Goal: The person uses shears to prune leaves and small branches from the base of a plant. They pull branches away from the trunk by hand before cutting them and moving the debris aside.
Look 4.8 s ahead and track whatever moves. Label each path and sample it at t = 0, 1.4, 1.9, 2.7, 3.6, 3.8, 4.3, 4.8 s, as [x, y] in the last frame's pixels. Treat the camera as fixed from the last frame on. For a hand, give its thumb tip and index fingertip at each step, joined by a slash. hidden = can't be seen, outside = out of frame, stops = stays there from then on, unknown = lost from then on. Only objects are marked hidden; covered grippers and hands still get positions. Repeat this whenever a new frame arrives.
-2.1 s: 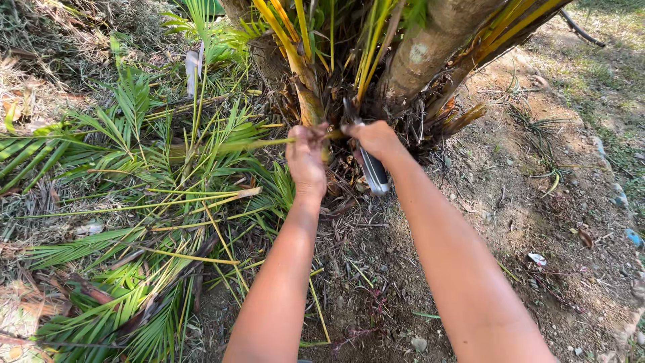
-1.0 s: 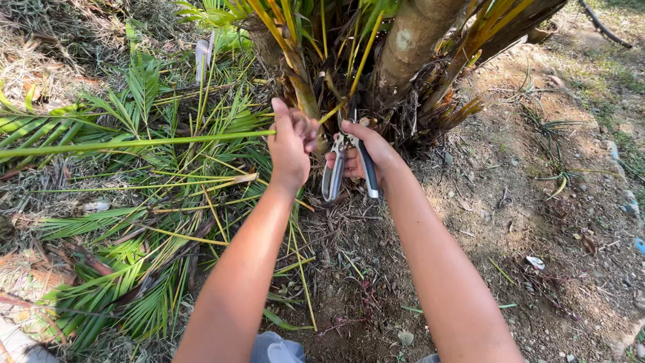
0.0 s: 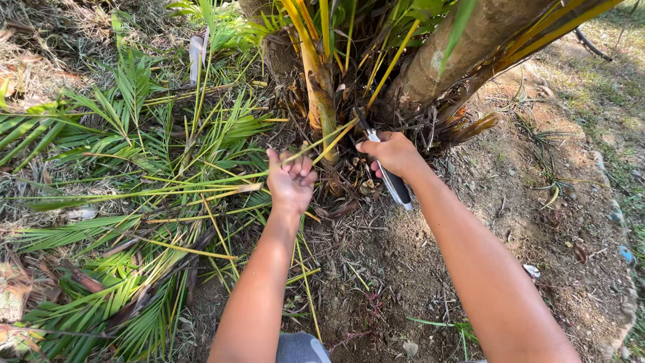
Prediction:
grey and black pruning shears: [383, 163] [376, 181] [384, 175] [344, 181] [352, 169] [356, 171] [352, 184] [366, 178]
long-stemmed palm fronds: [181, 189] [302, 182] [347, 235] stops
broad yellow-stemmed palm frond: hidden [397, 53] [372, 25] [154, 163] [178, 138] [212, 158] stops
long-leaved green palm frond: hidden hidden hidden hidden hidden [345, 25] [345, 24] [252, 105]
left hand: [266, 152]/[286, 170] [340, 145]/[337, 150] [376, 53]/[370, 66] [299, 121]/[317, 147] [286, 174]/[274, 181] [341, 125]/[339, 118] [354, 73]/[351, 76] [332, 133]/[343, 142]
right hand: [359, 146]/[367, 151] [368, 164]/[366, 169] [376, 147]/[371, 158] [345, 154]/[337, 160] [371, 131]/[345, 153] [370, 135]/[348, 152] [353, 144]/[346, 155] [371, 140]/[351, 164]

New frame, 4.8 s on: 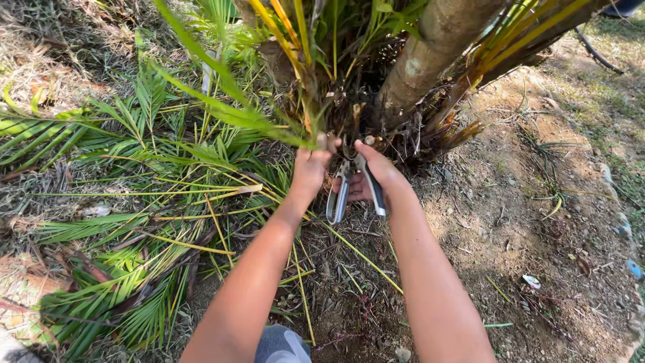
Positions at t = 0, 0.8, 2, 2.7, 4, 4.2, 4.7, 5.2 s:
grey and black pruning shears: [354, 179] [338, 179] [349, 187] [355, 184] [358, 190] [356, 191] [372, 177] [372, 164]
long-leaved green palm frond: [242, 111] [199, 152] [208, 162] stops
green palm shoot with dry leaves: hidden [391, 18] [391, 18] [391, 18] [308, 95] [279, 138] [265, 191] [269, 192]
left hand: [321, 136]/[332, 145] [292, 159]/[299, 176] [345, 92]/[336, 69] [300, 225]/[293, 225] [306, 100]/[315, 88] [305, 117]/[317, 122] [298, 169]/[305, 165] [293, 179]/[308, 168]
right hand: [357, 142]/[340, 165] [342, 143]/[330, 165] [355, 138]/[344, 163] [355, 146]/[346, 168] [353, 153]/[346, 165] [353, 152]/[347, 172] [345, 141]/[356, 165] [325, 142]/[344, 145]

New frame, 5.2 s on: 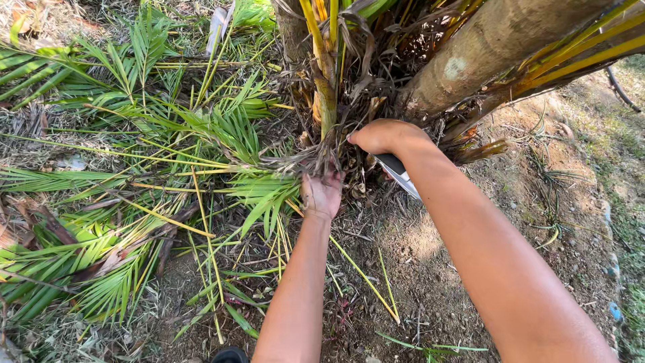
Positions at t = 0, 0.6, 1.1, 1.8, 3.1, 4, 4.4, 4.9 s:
grey and black pruning shears: [395, 171] [381, 178] [372, 186] [381, 186] [370, 183] [369, 178] [367, 181] [360, 182]
green palm shoot with dry leaves: [277, 182] [277, 182] [285, 186] [294, 172] [286, 171] [284, 167] [282, 181] [281, 173]
left hand: [303, 169]/[322, 160] [310, 168]/[322, 154] [318, 169]/[327, 160] [310, 149]/[320, 151] [295, 143]/[310, 156] [290, 141]/[308, 144] [290, 147]/[308, 143] [297, 152]/[313, 150]
right hand: [349, 137]/[368, 145] [346, 145]/[359, 160] [345, 156]/[350, 165] [354, 152]/[365, 163] [350, 146]/[361, 149] [350, 151]/[363, 158] [350, 154]/[358, 151] [353, 162]/[353, 165]

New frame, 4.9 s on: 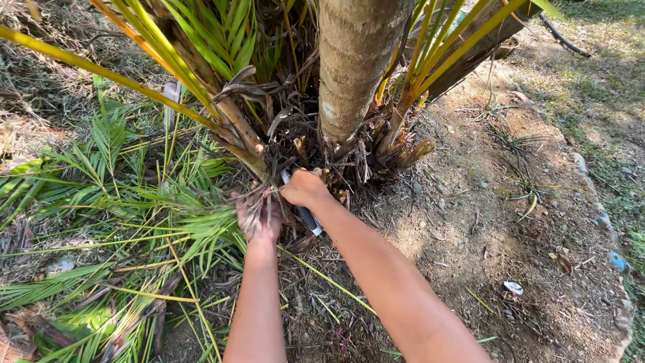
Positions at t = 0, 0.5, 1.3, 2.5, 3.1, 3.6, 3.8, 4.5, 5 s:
grey and black pruning shears: [303, 208] [299, 203] [320, 217] hidden [300, 194] [331, 233] [337, 226] [325, 218] [309, 203]
green palm shoot with dry leaves: [217, 224] [241, 247] [290, 263] [277, 258] [276, 270] [191, 296] [193, 323] hidden hidden
dry brown leaf scraps: hidden hidden hidden hidden hidden hidden hidden [283, 170] [272, 193]
left hand: [239, 197]/[253, 191] [274, 206]/[290, 208] [286, 201]/[285, 206] [277, 211]/[286, 224] [279, 231]/[288, 244] [240, 249]/[221, 241] [273, 174]/[255, 147] [277, 175]/[287, 174] [259, 187]/[278, 197]
right hand: [290, 192]/[293, 194] [279, 189]/[296, 189] [303, 217]/[305, 204] [277, 173]/[289, 168] [268, 169]/[291, 173] [302, 219]/[324, 221] [308, 210]/[324, 210] [302, 198]/[319, 200] [274, 167]/[298, 182]

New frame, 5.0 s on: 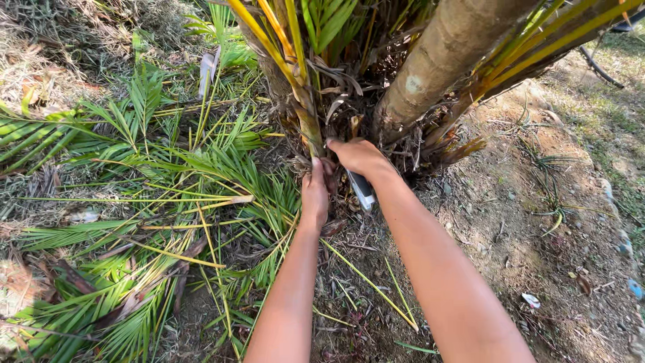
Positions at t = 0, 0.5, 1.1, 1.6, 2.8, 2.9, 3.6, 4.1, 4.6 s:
grey and black pruning shears: [358, 183] [356, 175] [348, 176] [393, 216] [360, 188] [360, 194] [361, 185] [367, 192] [367, 186]
dry brown leaf scraps: [324, 166] [313, 159] [291, 159] hidden hidden hidden hidden hidden hidden
short bright green palm frond: [328, 22] [328, 22] [328, 22] [328, 22] [293, 83] [305, 131] [270, 212] [277, 210] hidden
left hand: [312, 159]/[329, 171] [302, 149]/[318, 161] [292, 156]/[308, 168] [348, 101]/[338, 81] [344, 138]/[335, 126] [346, 150]/[341, 140] [325, 154]/[322, 158] [329, 162]/[328, 165] [325, 151]/[319, 151]
right hand: [331, 140]/[348, 160] [323, 131]/[344, 141] [326, 125]/[335, 152] [366, 184]/[375, 193] [351, 198]/[368, 190] [354, 199]/[369, 184] [356, 192]/[373, 183] [353, 162]/[370, 166] [349, 171]/[352, 172]

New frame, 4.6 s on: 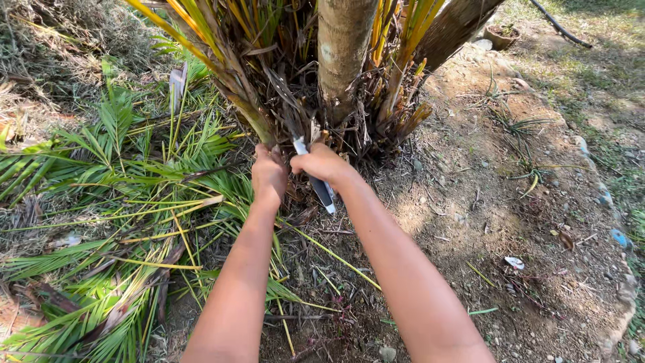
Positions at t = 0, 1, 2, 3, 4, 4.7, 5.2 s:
grey and black pruning shears: [315, 178] [316, 184] [289, 151] [314, 173] hidden [311, 180] [319, 172]
left hand: [275, 150]/[271, 151] [280, 163]/[286, 159] [278, 171]/[282, 156] [279, 173]/[276, 167] [279, 171]/[279, 166] [281, 164]/[284, 166] [280, 169]/[284, 172]
right hand: [295, 166]/[301, 167] [286, 159]/[308, 162] [277, 154]/[302, 158] [279, 157]/[301, 154] [276, 162]/[285, 154] [278, 164]/[302, 162] [283, 156]/[307, 166]

